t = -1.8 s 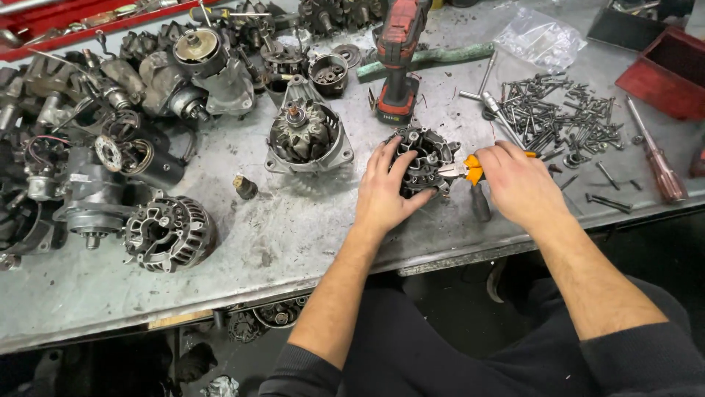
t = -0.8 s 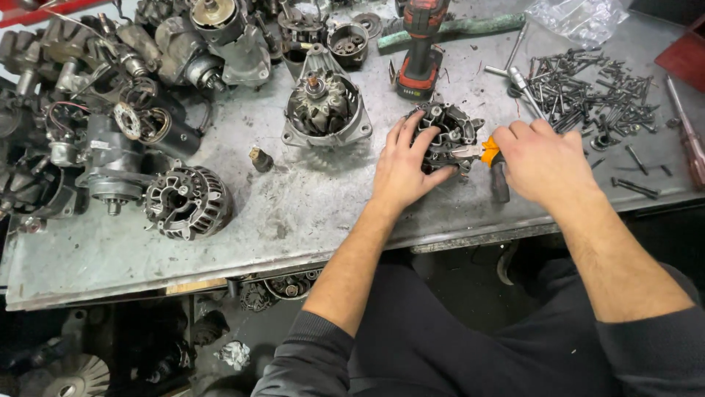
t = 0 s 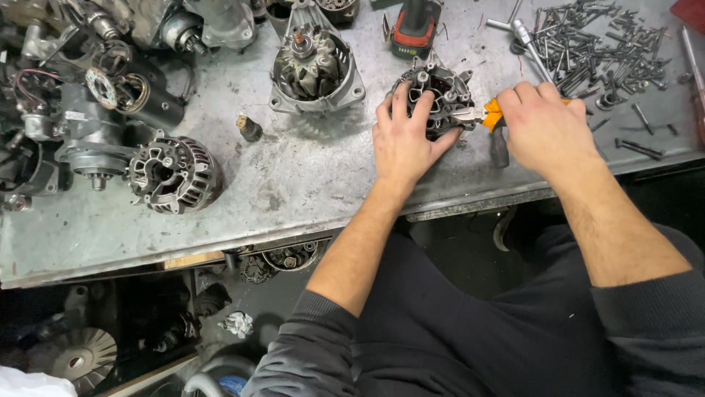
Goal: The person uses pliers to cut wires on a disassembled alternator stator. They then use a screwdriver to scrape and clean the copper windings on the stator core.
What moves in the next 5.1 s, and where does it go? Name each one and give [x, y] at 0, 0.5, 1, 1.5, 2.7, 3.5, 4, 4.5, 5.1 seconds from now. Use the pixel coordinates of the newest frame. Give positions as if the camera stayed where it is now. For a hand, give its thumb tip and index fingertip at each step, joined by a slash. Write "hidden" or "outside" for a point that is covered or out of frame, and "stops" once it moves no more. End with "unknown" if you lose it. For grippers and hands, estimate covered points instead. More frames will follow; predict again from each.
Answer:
alternator stator housing with black rectifier: [434, 99] [433, 100] [432, 101] [433, 102] [430, 109] [426, 110] stops
orange-handled cutting pliers: [493, 114] [492, 118] [492, 114] [491, 118] [487, 124] [498, 121] [490, 122] [480, 138] [487, 130]
left hand: [455, 134]/[430, 95] [455, 133]/[429, 94] [455, 134]/[429, 94] [454, 135]/[429, 95] [445, 149]/[423, 103] [448, 141]/[417, 99] [448, 141]/[418, 99] [447, 141]/[421, 107] [447, 141]/[419, 108]
right hand: [517, 128]/[509, 108] [497, 141]/[510, 119] [512, 127]/[509, 107] [504, 135]/[513, 116] [507, 134]/[503, 116] [493, 139]/[515, 120] [511, 137]/[507, 117] [488, 157]/[502, 135] [500, 153]/[506, 130]

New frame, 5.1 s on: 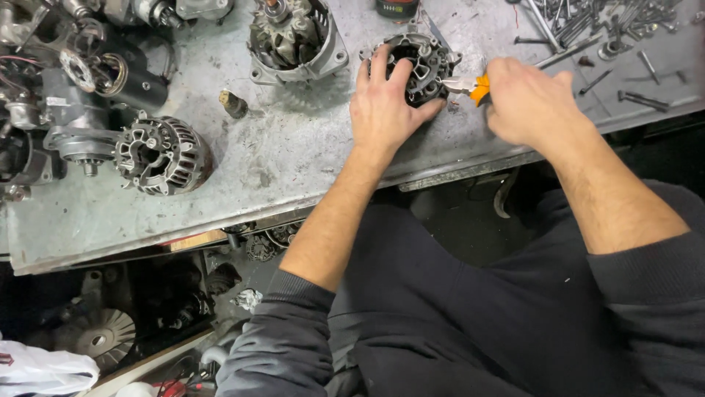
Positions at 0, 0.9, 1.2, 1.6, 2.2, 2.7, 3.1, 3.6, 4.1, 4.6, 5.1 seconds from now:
orange-handled cutting pliers: [481, 88] [478, 93] [474, 93] [509, 76] [485, 90] [478, 93] [467, 108] [490, 90] [476, 86] [477, 90] [509, 82]
left hand: [438, 103]/[407, 67] [430, 118]/[412, 72] [430, 119]/[410, 74] [456, 110]/[418, 70] [430, 127]/[412, 73] [440, 122]/[411, 72] [443, 114]/[410, 71] [442, 116]/[410, 70] [439, 123]/[416, 71] [441, 123]/[417, 70] [422, 112]/[387, 66]
right hand: [495, 112]/[502, 86] [501, 100]/[498, 83] [499, 103]/[497, 85] [528, 95]/[528, 71] [503, 105]/[504, 86] [498, 100]/[501, 95] [482, 126]/[492, 106] [512, 110]/[512, 84] [503, 93]/[506, 86] [497, 95]/[502, 84] [518, 108]/[530, 79]

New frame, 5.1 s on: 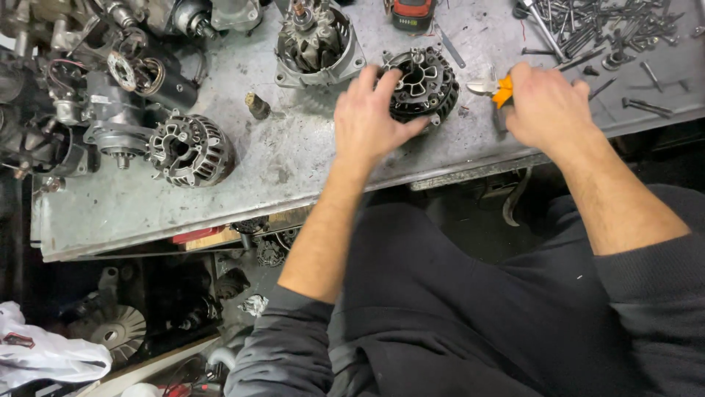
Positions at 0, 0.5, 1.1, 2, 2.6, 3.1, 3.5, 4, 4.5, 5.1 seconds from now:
alternator stator housing with black rectifier: [419, 87] [421, 82] [422, 82] [409, 103] stops
orange-handled cutting pliers: [504, 90] [477, 99] [473, 97] [482, 98] [474, 97] [472, 102] [469, 103] [471, 101] [490, 86] [472, 81]
left hand: [421, 117]/[389, 74] [435, 127]/[408, 86] [441, 120]/[407, 82] [415, 156]/[390, 97] [415, 152]/[389, 94] [415, 151]/[389, 93] [414, 152]/[388, 94] [414, 151]/[389, 93] [434, 144]/[389, 99] [427, 139]/[390, 103]
right hand: [514, 115]/[525, 87] [498, 118]/[491, 88] [488, 112]/[493, 93] [496, 121]/[498, 88] [491, 112]/[493, 89] [474, 122]/[484, 99] [477, 123]/[483, 107] [491, 112]/[490, 99] [497, 108]/[506, 84] [495, 93]/[492, 75]

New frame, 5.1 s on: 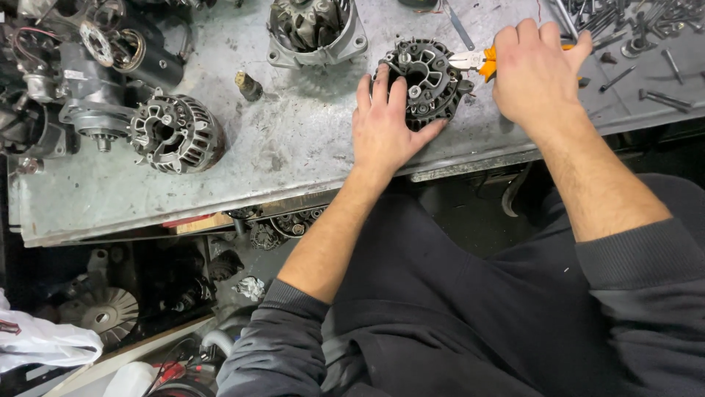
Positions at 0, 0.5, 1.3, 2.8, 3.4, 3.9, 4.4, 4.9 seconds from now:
orange-handled cutting pliers: [490, 62] [491, 59] [491, 58] [496, 83] [491, 89] [502, 79] [498, 92] [492, 93]
left hand: [440, 124]/[402, 83] [440, 124]/[402, 82] [440, 124]/[401, 82] [439, 144]/[404, 90] [434, 145]/[405, 89] [437, 141]/[405, 90] stops
right hand: [514, 76]/[513, 56] [522, 61]/[519, 56] [519, 77]/[513, 54] [519, 93]/[513, 69] [498, 102]/[511, 73] [513, 95]/[520, 75] [518, 108]/[514, 82] [511, 110]/[511, 82]

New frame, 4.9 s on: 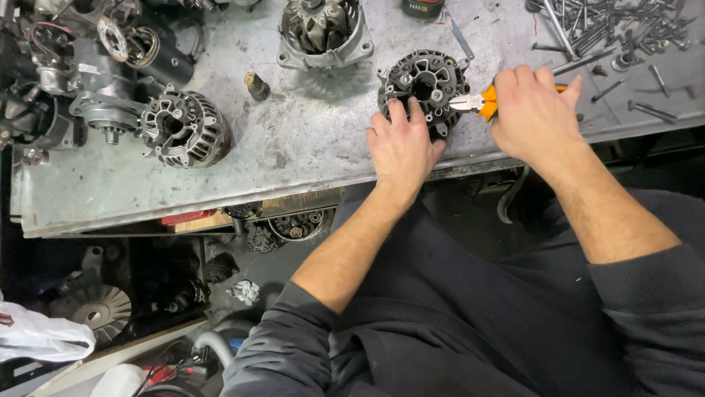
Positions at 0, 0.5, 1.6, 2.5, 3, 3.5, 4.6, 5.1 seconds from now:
orange-handled cutting pliers: [489, 103] [484, 107] [496, 96] [496, 95] [492, 97] [495, 93] [488, 102] [503, 84]
left hand: [439, 146]/[409, 99] [438, 144]/[411, 98] [451, 134]/[421, 122] [448, 137]/[421, 122] [447, 138]/[420, 123] [445, 139]/[420, 121] [443, 139]/[417, 119] [444, 141]/[415, 108]
right hand: [506, 119]/[507, 93] [498, 109]/[504, 101] [518, 107]/[520, 90] [513, 114]/[519, 85] [512, 116]/[517, 91] [515, 111]/[516, 82] [510, 112]/[510, 100] [521, 108]/[526, 77]

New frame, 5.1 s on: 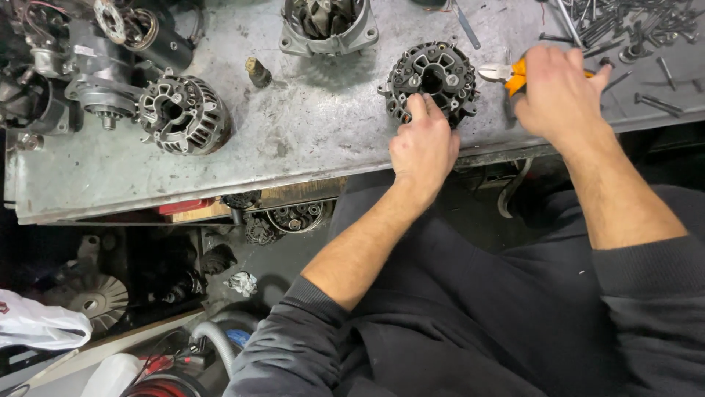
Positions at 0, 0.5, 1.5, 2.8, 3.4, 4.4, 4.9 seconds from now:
alternator stator housing with black rectifier: [431, 84] [431, 83] [430, 82] [434, 97] [429, 104] [504, 153] [405, 107]
orange-handled cutting pliers: [519, 75] [510, 69] [508, 67] [591, 100] [591, 100] [591, 100] [531, 87]
left hand: [450, 134]/[421, 100] [448, 134]/[423, 97] [446, 135]/[423, 97] [394, 99]/[365, 85] [380, 109]/[415, 92] [436, 152]/[442, 102] [420, 107]/[363, 83]
right hand: [529, 102]/[536, 69] [529, 90]/[535, 61] [533, 84]/[537, 62] [506, 85]/[520, 72] [478, 106]/[492, 78] [583, 115]/[515, 97] [537, 120]/[539, 73]

